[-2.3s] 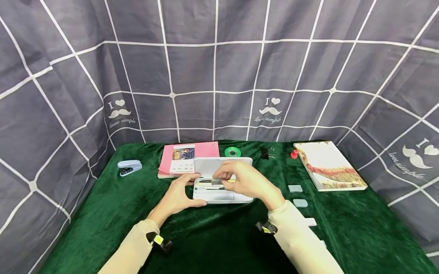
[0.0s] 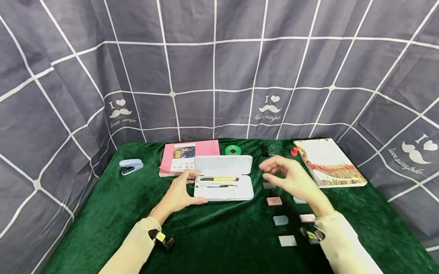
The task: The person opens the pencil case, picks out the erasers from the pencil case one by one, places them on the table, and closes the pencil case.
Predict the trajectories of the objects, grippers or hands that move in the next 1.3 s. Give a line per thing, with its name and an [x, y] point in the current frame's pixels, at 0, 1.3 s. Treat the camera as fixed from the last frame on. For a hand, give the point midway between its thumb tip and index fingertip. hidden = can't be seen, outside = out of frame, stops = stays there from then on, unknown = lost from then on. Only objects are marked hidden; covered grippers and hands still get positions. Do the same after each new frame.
right hand: [264, 172] [248, 185]

